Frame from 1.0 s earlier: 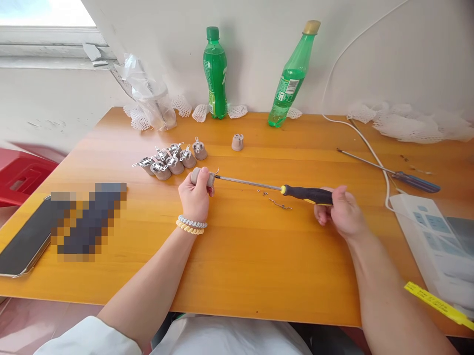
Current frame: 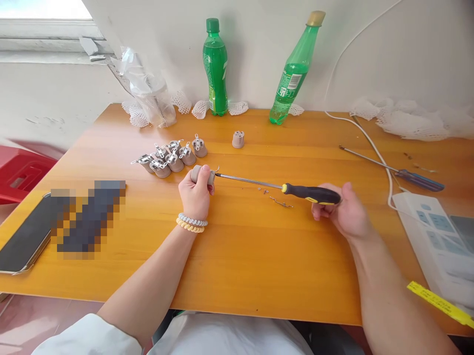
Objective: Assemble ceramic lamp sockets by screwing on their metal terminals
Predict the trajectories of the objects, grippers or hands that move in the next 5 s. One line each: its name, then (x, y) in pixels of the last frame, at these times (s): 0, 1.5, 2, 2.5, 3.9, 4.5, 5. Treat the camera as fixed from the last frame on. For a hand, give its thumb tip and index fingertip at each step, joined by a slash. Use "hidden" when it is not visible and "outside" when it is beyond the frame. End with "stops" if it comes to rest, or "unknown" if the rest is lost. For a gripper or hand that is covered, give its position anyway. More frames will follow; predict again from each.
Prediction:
left hand: (209, 167)/(200, 186) (210, 166)/(205, 185) (212, 167)/(207, 186) (209, 166)/(203, 186) (212, 167)/(207, 185) (215, 169)/(207, 188) (217, 168)/(211, 181)
right hand: (340, 182)/(318, 194) (338, 186)/(320, 184) (343, 183)/(326, 183) (336, 186)/(319, 185) (338, 184)/(318, 190) (336, 184)/(325, 183) (325, 177)/(318, 183)

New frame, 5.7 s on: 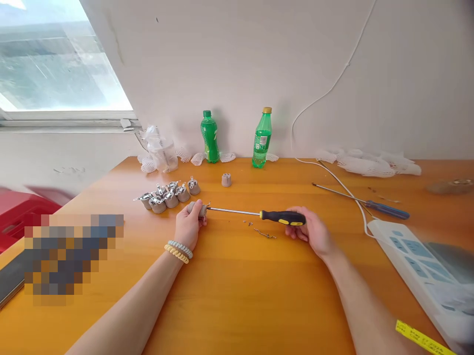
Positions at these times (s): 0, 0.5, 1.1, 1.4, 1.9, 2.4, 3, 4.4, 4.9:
right hand: (299, 206)/(290, 216) (299, 204)/(291, 214) (297, 207)/(295, 208) (302, 205)/(291, 214) stops

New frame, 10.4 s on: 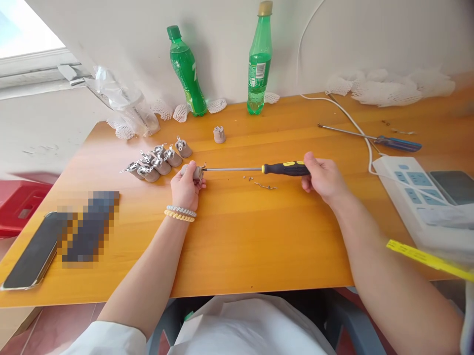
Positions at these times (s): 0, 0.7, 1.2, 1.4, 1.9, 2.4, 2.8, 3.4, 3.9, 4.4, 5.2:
black and yellow screwdriver: (263, 169) (265, 169) (268, 169) (264, 170) (266, 169) (266, 170) (264, 170) (263, 171) (272, 166) (285, 154) (292, 162)
ceramic lamp socket with metal terminals: (195, 173) (196, 172) (198, 173) (195, 172) (196, 173) (196, 171) (194, 171) (187, 170) (192, 167) (194, 173) (205, 178)
left hand: (196, 161)/(195, 170) (197, 161)/(196, 171) (196, 161)/(197, 170) (196, 161)/(195, 169) (198, 164)/(195, 170) (197, 163)/(196, 169) (193, 161)/(193, 168) (188, 159)/(183, 165) (187, 156)/(189, 162) (207, 173)/(195, 166) (219, 186)/(216, 175)
right hand: (304, 155)/(301, 171) (312, 150)/(307, 175) (310, 154)/(303, 169) (300, 166)/(298, 171) (316, 153)/(298, 167) (312, 153)/(302, 173) (288, 179)/(293, 168) (293, 178)/(294, 169) (306, 161)/(308, 162) (320, 153)/(320, 156) (334, 148)/(330, 155)

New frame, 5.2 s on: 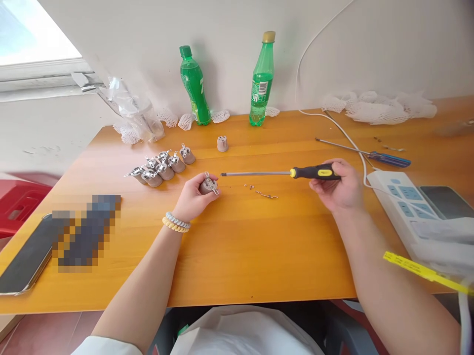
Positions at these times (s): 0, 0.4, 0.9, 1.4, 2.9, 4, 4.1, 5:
black and yellow screwdriver: (292, 173) (290, 178) (288, 179) (284, 181) (282, 182) (279, 179) (277, 179) (277, 185)
ceramic lamp socket with metal terminals: (208, 185) (213, 190) (215, 192) (215, 193) (214, 195) stops
left hand: (221, 193)/(218, 182) (226, 198)/(225, 187) (226, 199)/(228, 187) (221, 197)/(221, 186) (211, 199)/(222, 185) (207, 198)/(219, 187) (207, 197)/(219, 185) (206, 195)/(217, 182)
right hand: (330, 162)/(327, 168) (327, 164)/(326, 170) (323, 166)/(324, 170) (323, 176)/(324, 171) (323, 181)/(332, 164) (322, 172)/(317, 165) (317, 172)/(316, 166) (315, 169)/(317, 187)

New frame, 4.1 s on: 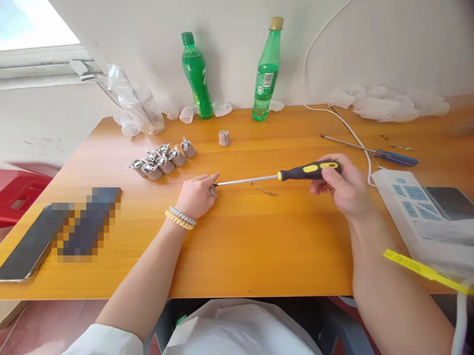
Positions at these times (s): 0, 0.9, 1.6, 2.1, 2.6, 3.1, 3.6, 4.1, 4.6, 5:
black and yellow screwdriver: (280, 176) (279, 181) (279, 181) (277, 179) (281, 174) (303, 157) (304, 156) (298, 158) stops
ceramic lamp socket with metal terminals: (212, 189) (212, 191) (214, 188) (213, 187) (212, 185) (209, 181) (193, 168) (164, 129) hidden hidden
left hand: (207, 192)/(220, 180) (207, 190)/(218, 177) (209, 191)/(215, 187) (209, 190)/(215, 187) (210, 190)/(216, 182) (215, 188)/(217, 177) (204, 170)/(196, 160) (168, 131)/(162, 124) unknown
right hand: (321, 169)/(321, 163) (319, 166)/(321, 184) (314, 166)/(317, 180) (312, 166)/(313, 175) (319, 156)/(316, 168) (342, 153)/(338, 162) (342, 153)/(338, 162) (335, 153)/(335, 162) (334, 152)/(332, 162) (333, 152)/(331, 162)

